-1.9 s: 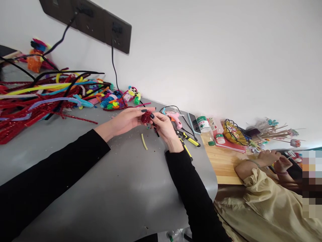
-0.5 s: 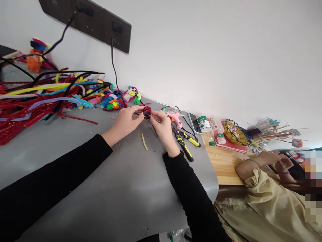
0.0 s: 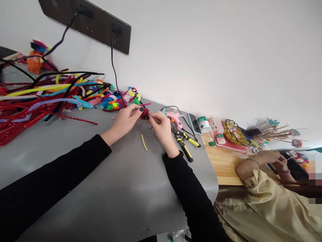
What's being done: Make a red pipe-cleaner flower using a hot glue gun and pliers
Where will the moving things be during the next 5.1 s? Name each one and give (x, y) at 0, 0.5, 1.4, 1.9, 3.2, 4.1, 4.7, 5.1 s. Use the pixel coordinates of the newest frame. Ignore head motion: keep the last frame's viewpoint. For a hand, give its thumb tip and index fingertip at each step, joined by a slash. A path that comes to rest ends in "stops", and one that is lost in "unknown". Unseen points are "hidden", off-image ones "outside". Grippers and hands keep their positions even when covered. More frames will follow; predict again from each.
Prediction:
left hand: (145, 110)/(143, 111) (147, 110)/(142, 114) (148, 108)/(146, 112) (149, 108)/(148, 112) (146, 115)/(150, 113) (149, 113)/(146, 111) stops
right hand: (148, 116)/(146, 116) (148, 116)/(148, 119) (151, 113)/(150, 116) (152, 113)/(152, 114) (151, 119)/(150, 119) (149, 115)/(148, 115) (152, 113)/(153, 114) (154, 112)/(155, 113)

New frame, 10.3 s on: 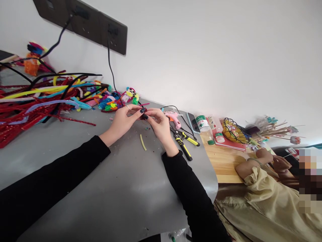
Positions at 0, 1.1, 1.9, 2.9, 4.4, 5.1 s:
pink hot glue gun: (173, 118) (173, 118) (173, 118) (168, 103) (160, 106) (160, 105)
left hand: (145, 111)/(143, 110) (145, 108)/(143, 110) (145, 108)/(145, 112) (138, 107)/(140, 110) stops
right hand: (146, 116)/(146, 115) (147, 114)/(149, 114) (157, 110)/(159, 109) (168, 111)/(174, 109) (161, 113)/(167, 110) (161, 112)/(167, 110)

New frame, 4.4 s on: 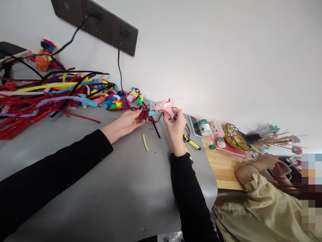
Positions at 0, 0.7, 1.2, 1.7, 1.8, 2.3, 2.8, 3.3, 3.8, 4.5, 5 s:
red glittery pipe-cleaner flower: (144, 114) (144, 113) (143, 112) (143, 113) (144, 114) (148, 116) (146, 114) (141, 126) (127, 158) (126, 162) (125, 164)
pink hot glue gun: (165, 108) (165, 107) (165, 107) (169, 107) (172, 110) (172, 119) (174, 122) stops
yellow and black pliers: (187, 141) (187, 141) (187, 141) (187, 141) (187, 141) (187, 141) (181, 140) (182, 146) (175, 214) (154, 207) (129, 214)
left hand: (142, 109)/(145, 112) (142, 109)/(144, 111) (141, 108)/(145, 111) (143, 108)/(144, 112) (144, 108)/(144, 113) (151, 109)/(148, 115) (150, 108)/(146, 114) (145, 122)/(141, 122) (127, 154)/(129, 149) (126, 160)/(128, 156) (125, 161)/(126, 155)
right hand: (164, 114)/(170, 112) (165, 114)/(170, 112) (166, 114)/(171, 112) (170, 114)/(174, 111) (171, 116)/(176, 114) (177, 118)/(178, 117) (183, 149)/(186, 140) (181, 145)/(184, 148) (196, 196)/(186, 210) (143, 220)/(141, 193) (109, 222)/(118, 220)

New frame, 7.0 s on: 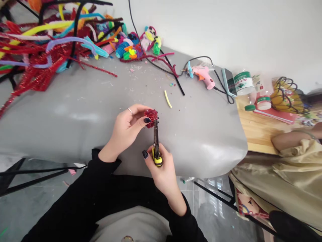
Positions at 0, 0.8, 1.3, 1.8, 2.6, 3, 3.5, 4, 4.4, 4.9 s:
right hand: (146, 155)/(149, 156) (146, 154)/(150, 155) (147, 154)/(151, 155) (149, 155)/(151, 154) (149, 155)/(151, 154) (150, 155)/(151, 153) (152, 159)/(149, 153) (152, 160)/(148, 153) stops

